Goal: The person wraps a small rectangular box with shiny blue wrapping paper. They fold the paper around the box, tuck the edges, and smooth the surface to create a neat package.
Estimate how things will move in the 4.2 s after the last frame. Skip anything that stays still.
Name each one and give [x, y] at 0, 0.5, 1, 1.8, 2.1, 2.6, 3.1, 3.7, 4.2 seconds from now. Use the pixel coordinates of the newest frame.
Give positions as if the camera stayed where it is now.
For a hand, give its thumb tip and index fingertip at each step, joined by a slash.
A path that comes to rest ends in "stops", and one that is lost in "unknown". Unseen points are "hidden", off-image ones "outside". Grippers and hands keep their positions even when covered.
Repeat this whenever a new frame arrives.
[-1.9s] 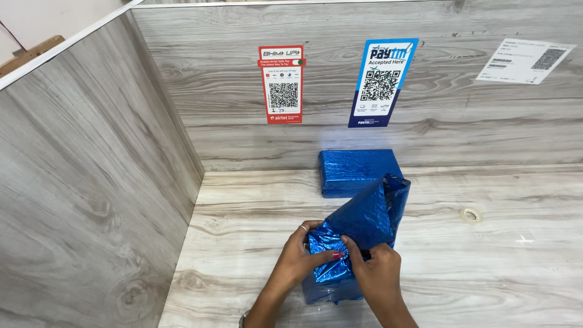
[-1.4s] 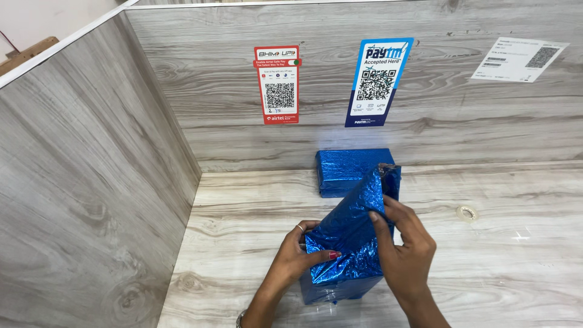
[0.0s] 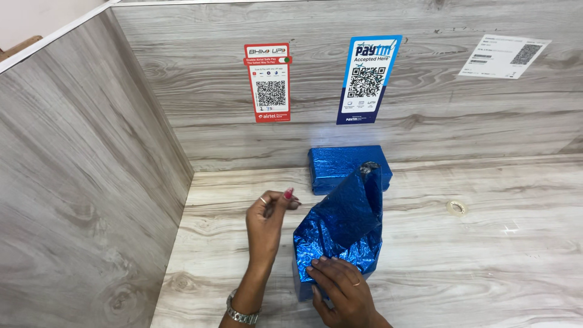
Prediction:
left hand: [288, 194]/[294, 198] [318, 279]/[320, 260] [320, 277]/[320, 258] [346, 281]/[333, 250] [346, 271]/[337, 245] [347, 271]/[342, 239] [347, 266]/[343, 233] [342, 267]/[338, 240] [341, 270]/[332, 251]
right hand: [315, 286]/[309, 268] [320, 287]/[318, 269] [374, 271]/[379, 265] [361, 265]/[363, 257] [356, 254]/[378, 239] [358, 241]/[376, 228] [356, 250]/[369, 223] [349, 261]/[352, 244] [351, 266]/[346, 245]

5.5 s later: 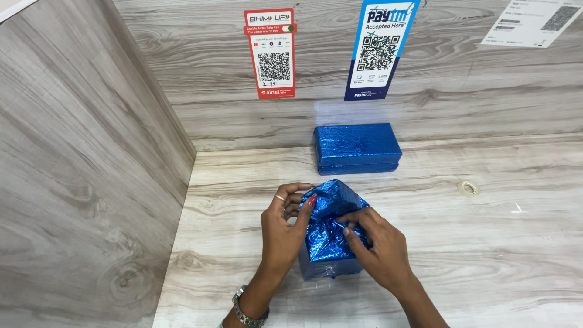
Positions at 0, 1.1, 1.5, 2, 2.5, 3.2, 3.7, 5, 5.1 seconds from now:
left hand: [313, 201]/[309, 188] [334, 213]/[328, 172] [336, 201]/[342, 188] [337, 192]/[340, 181] [336, 191]/[343, 175] [340, 193]/[341, 188] [342, 260]/[348, 252] [345, 275]/[345, 273] [344, 276]/[345, 274]
right hand: [347, 233]/[343, 220] [335, 215]/[355, 212] [337, 212]/[358, 207] [341, 215]/[354, 206] [342, 220]/[342, 201] [336, 242]/[334, 222] [343, 278]/[348, 268] [344, 270]/[374, 226] [345, 271]/[372, 224]

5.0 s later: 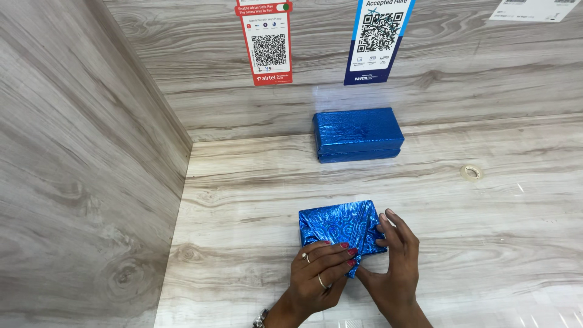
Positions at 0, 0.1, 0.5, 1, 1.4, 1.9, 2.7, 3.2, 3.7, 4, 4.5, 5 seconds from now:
box partly wrapped in shiny blue paper: [340, 232] [340, 233] [342, 231] [344, 231] [343, 237] [344, 231] [352, 226] [352, 223] [353, 217] [359, 214] [359, 213] [356, 225]
left hand: [352, 267]/[352, 265] [351, 267]/[352, 267] [350, 271]/[353, 271] [343, 276]/[334, 254] [335, 250]/[325, 212] [335, 213]/[327, 207] [340, 213]/[324, 191] [321, 216]/[306, 194] [325, 217]/[311, 190] [365, 214]/[326, 170] [363, 201]/[337, 161] [331, 196]/[320, 161]
right hand: [350, 260]/[382, 217] [351, 261]/[381, 214] [351, 255]/[348, 236] [349, 251]/[351, 234] [361, 254]/[360, 237] [346, 227]/[376, 165] [400, 186]/[397, 175] [380, 213]/[397, 195] [374, 199]/[369, 192] [376, 198]/[366, 189] [376, 203]/[401, 179] [413, 169]/[422, 148]

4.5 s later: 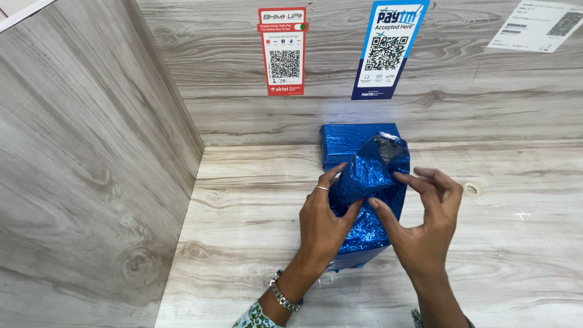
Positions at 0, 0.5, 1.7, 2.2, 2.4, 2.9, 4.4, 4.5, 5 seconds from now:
box partly wrapped in shiny blue paper: [360, 211] [357, 219] [360, 215] [353, 212] [351, 214] [347, 218] [340, 221] [340, 221] [350, 215]
left hand: [363, 201]/[341, 164] [335, 194]/[326, 163] [350, 203]/[335, 157] [344, 239]/[315, 191] [346, 229]/[324, 193] [338, 213]/[325, 195] [302, 198]/[298, 183] [302, 197]/[298, 183] [316, 214]/[327, 189]
right hand: [375, 201]/[398, 180] [407, 168]/[415, 150] [406, 215]/[447, 140] [357, 245]/[380, 192] [354, 236]/[379, 184] [380, 245]/[399, 239] [336, 208]/[345, 186] [333, 208]/[347, 183] [332, 229]/[338, 216]

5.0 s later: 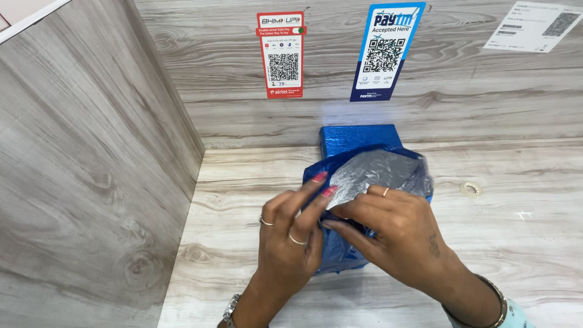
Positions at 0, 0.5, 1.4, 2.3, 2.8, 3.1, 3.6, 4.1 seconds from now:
left hand: [317, 214]/[327, 188] [319, 212]/[327, 189] [342, 258]/[302, 215] [346, 252]/[309, 205] [337, 261]/[296, 212] [335, 252]/[305, 208] [324, 234]/[315, 206] [327, 195]/[321, 183]
right hand: [333, 228]/[338, 215] [346, 243]/[351, 206] [388, 194]/[364, 182] [349, 185]/[323, 145] [418, 235]/[422, 174] [359, 249]/[370, 226] [378, 230]/[378, 219] [407, 206]/[409, 198]

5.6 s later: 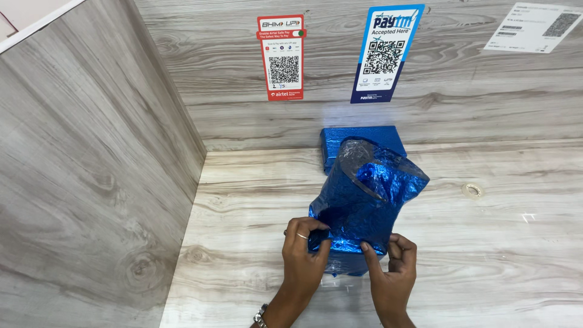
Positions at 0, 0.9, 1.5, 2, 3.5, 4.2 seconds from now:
left hand: [325, 238]/[322, 227] [341, 239]/[339, 216] [363, 215]/[360, 192] [330, 139]/[315, 119] [345, 262]/[346, 254] [345, 222]/[337, 201]
right hand: [365, 248]/[387, 237] [362, 230]/[386, 216] [351, 229]/[400, 208] [345, 231]/[381, 211] [355, 222]/[382, 203] [378, 215]/[403, 188]

